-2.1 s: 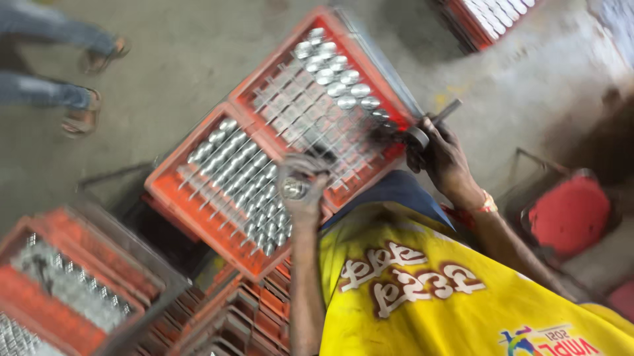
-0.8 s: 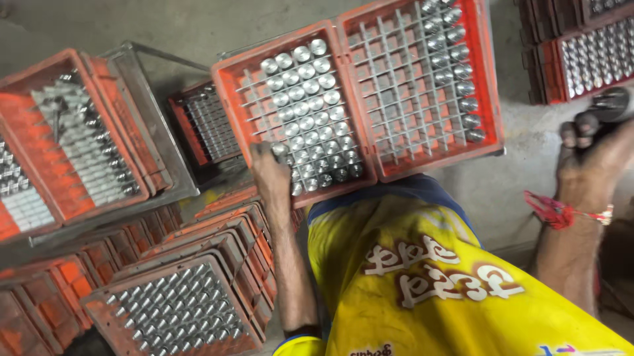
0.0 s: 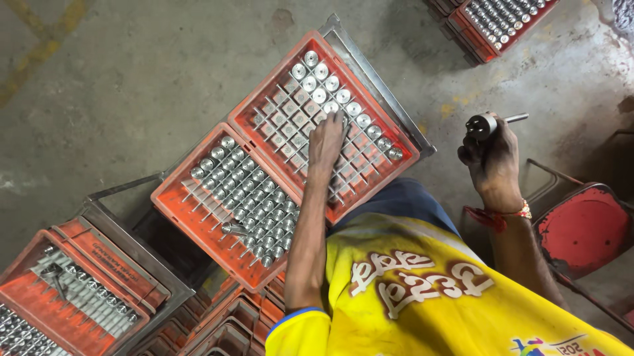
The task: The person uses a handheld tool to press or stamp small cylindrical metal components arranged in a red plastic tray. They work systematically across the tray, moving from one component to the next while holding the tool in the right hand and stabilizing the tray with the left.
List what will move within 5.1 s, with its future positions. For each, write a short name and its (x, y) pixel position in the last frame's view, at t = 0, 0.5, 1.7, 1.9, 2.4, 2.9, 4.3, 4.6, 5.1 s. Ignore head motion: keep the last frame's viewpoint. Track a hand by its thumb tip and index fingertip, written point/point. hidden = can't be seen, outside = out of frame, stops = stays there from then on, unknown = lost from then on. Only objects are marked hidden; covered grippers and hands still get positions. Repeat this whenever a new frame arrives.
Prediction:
round metal pin tool with rod handle: (483, 126) (383, 155) (342, 205) (342, 211) (334, 202) (324, 238) (336, 239) (338, 240) (380, 195)
cylindrical steel component: (341, 119) (341, 198) (330, 226) (328, 230) (329, 221) (331, 253) (322, 262) (328, 256) (332, 234)
left hand: (345, 125)/(341, 111) (360, 188)/(347, 188) (343, 235)/(332, 213) (339, 234)/(332, 219) (341, 224)/(335, 211) (340, 259)/(334, 251) (333, 261)/(327, 251) (340, 257)/(336, 246) (331, 237)/(321, 228)
right hand: (495, 115)/(483, 122) (378, 152)/(374, 157) (338, 196)/(339, 203) (337, 198)/(339, 207) (326, 198)/(331, 204) (317, 239)/(299, 232) (318, 235)/(326, 239) (321, 232)/(330, 238) (379, 170)/(374, 166)

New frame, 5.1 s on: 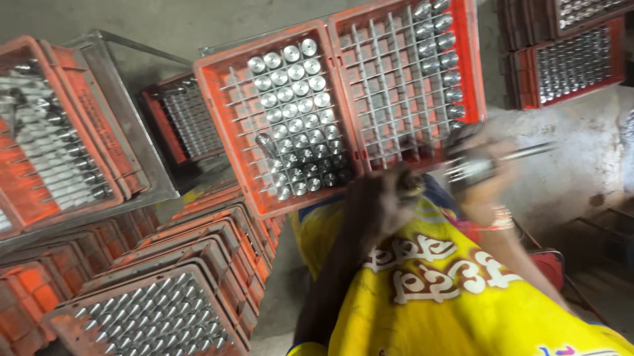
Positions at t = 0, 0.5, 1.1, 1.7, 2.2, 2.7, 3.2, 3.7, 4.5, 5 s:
round metal pin tool with rod handle: (473, 167) (577, 158) (511, 178) (480, 176) (520, 195) (528, 148) (413, 159) (509, 123) (516, 164) (523, 166)
cylindrical steel component: (408, 185) (259, 146) (258, 158) hidden hidden hidden hidden hidden hidden hidden
cylindrical steel component: (430, 66) (430, 66) (430, 66) (430, 66) (428, 52) (423, 129) (395, 174) (291, 143) hidden hidden
cylindrical steel component: (427, 48) (427, 48) (427, 48) (427, 48) (427, 48) (427, 48) (427, 48) (427, 48) (427, 48) (405, 71)
left hand: (405, 188)/(397, 175) (271, 149)/(258, 138) (270, 157)/(251, 151) (275, 136)/(270, 132) (418, 79)/(421, 61) (414, 123)/(402, 121) (412, 163)/(402, 164) (309, 142)/(294, 131) (407, 81)/(397, 55) (402, 82)/(395, 64)
right hand: (490, 141)/(483, 136) (599, 139)/(580, 138) (520, 158)/(511, 167) (494, 163)/(484, 165) (537, 186)/(519, 188) (549, 136)/(526, 145) (411, 153)/(413, 158) (532, 117)/(508, 121) (530, 159)/(518, 161) (535, 157)/(515, 161)

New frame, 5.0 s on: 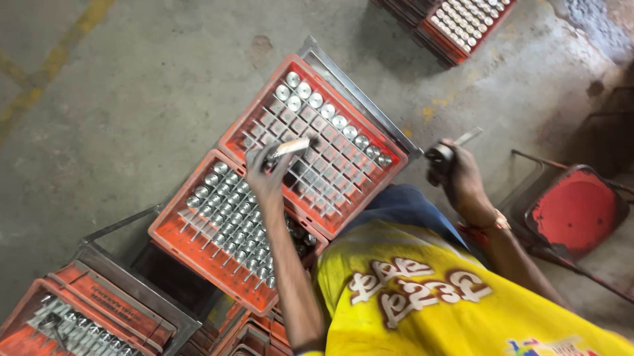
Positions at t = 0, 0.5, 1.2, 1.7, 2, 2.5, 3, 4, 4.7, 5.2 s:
round metal pin tool with rod handle: (442, 154) (335, 229) (436, 102) (421, 160) (452, 155) (443, 132) (345, 184) (299, 234) (438, 124) (430, 184)
cylindrical steel component: (290, 148) (328, 242) (217, 240) (203, 210) (203, 215) (202, 224) (202, 234) stops
cylindrical steel component: (294, 103) (294, 103) (294, 103) (294, 103) (294, 103) (294, 103) (296, 224) (292, 248) (198, 220) hidden
left hand: (297, 154)/(283, 145) (343, 231)/(334, 237) (230, 228)/(217, 232) (218, 200)/(211, 199) (300, 116)/(285, 91) (294, 103)/(287, 94) (306, 207)/(302, 217) (307, 231)/(302, 228) (206, 218)/(191, 222) (259, 159)/(252, 153)
right hand: (447, 142)/(433, 154) (329, 223)/(329, 227) (451, 97)/(434, 110) (429, 147)/(419, 158) (462, 143)/(449, 154) (451, 121)/(440, 134) (344, 177)/(341, 186) (293, 228)/(303, 232) (454, 113)/(436, 125) (441, 173)/(428, 183)

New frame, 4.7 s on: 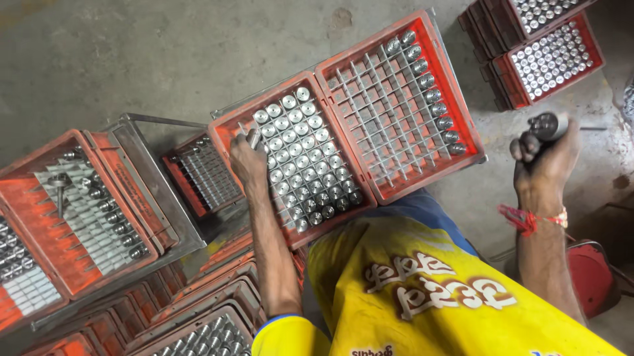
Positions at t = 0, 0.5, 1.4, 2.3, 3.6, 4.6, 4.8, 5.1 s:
round metal pin tool with rod handle: (548, 126) (504, 185) (543, 158) (388, 166) (484, 160) (478, 143) (436, 157) (399, 176)
cylindrical steel component: (392, 46) (392, 46) (386, 59) (377, 182) (250, 125) stops
cylindrical steel component: (457, 148) (457, 148) (457, 148) (457, 148) (457, 148) (408, 163) (400, 177) (386, 188)
left hand: (261, 141)/(246, 139) (342, 102)/(339, 94) (377, 77)/(374, 53) (396, 184)/(389, 181) (347, 134)/(346, 125) (433, 166)/(423, 159) (419, 176)/(412, 169) (411, 191)/(406, 181)
right hand: (570, 119)/(546, 125) (518, 179)/(502, 183) (557, 155)/(543, 157) (384, 162)/(386, 171) (498, 154)/(486, 158) (486, 137)/(472, 145) (437, 151)/(433, 163) (395, 173)/(399, 177)

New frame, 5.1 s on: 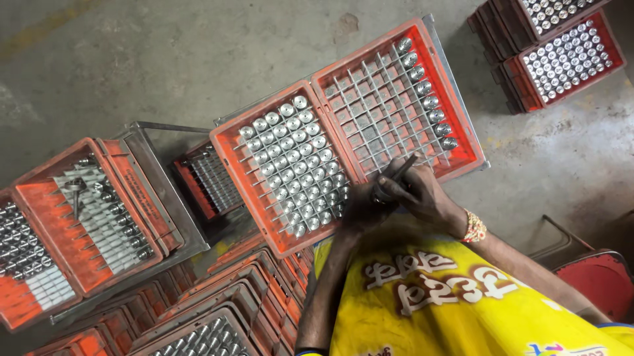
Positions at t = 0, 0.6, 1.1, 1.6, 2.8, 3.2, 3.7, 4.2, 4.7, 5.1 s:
round metal pin tool with rod handle: (388, 184) (478, 124) (482, 138) (540, 163) (405, 195) (443, 166) (488, 136) (524, 156) (516, 152) (435, 166)
cylindrical steel component: (378, 196) (308, 233) (295, 237) hidden hidden hidden hidden hidden hidden hidden
cylindrical steel component: (448, 143) (448, 143) (448, 145) (449, 146) (392, 207) (358, 211) (283, 230) hidden hidden hidden
cylindrical steel component: (442, 131) (442, 131) (442, 131) (442, 131) (442, 131) (442, 131) (442, 131) (442, 128) (413, 147) (399, 190)
left hand: (403, 199)/(399, 188) (318, 232)/(302, 224) (300, 230)/(293, 224) (447, 155)/(451, 138) (414, 204)/(393, 196) (364, 216)/(341, 201) (282, 227)/(276, 224) (445, 153)/(441, 125) (425, 152)/(420, 134) (420, 190)/(411, 186)
right hand: (384, 181)/(389, 185) (491, 110)/(481, 120) (496, 124)/(486, 131) (554, 156)/(543, 157) (405, 192)/(403, 193) (450, 149)/(443, 151) (504, 121)/(493, 126) (537, 146)/(523, 153) (529, 142)/(512, 150) (435, 159)/(430, 163)

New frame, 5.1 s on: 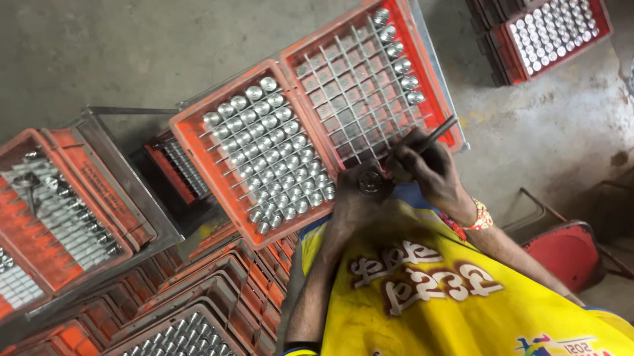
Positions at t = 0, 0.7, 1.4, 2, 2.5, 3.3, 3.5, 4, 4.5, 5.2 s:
round metal pin tool with rod handle: (406, 158) (417, 151) (454, 131) (493, 134) (482, 143) (383, 180) (376, 174) (475, 106) (491, 144) (460, 138)
cylindrical steel component: (371, 181) (345, 206) (249, 208) hidden hidden hidden hidden hidden hidden hidden
cylindrical steel component: (415, 97) (415, 97) (415, 97) (412, 98) (377, 152) (373, 192) (360, 189) (239, 188) hidden hidden
cylindrical steel component: (409, 82) (409, 82) (409, 82) (409, 82) (409, 82) (409, 82) (409, 82) (409, 82) (409, 82) (383, 166)
left hand: (392, 182)/(382, 177) (355, 216)/(338, 204) (253, 214)/(239, 205) (409, 116)/(405, 94) (394, 143)/(381, 136) (387, 184)/(384, 173) (366, 196)/(351, 178) (235, 194)/(229, 185) (392, 109)/(385, 85) (397, 158)/(386, 160)
right hand: (406, 151)/(401, 155) (434, 133)/(419, 136) (468, 115)/(458, 121) (505, 124)/(494, 130) (489, 132)/(479, 135) (377, 171)/(381, 181) (386, 155)/(382, 160) (493, 91)/(481, 97) (507, 135)/(494, 141) (466, 130)/(461, 137)

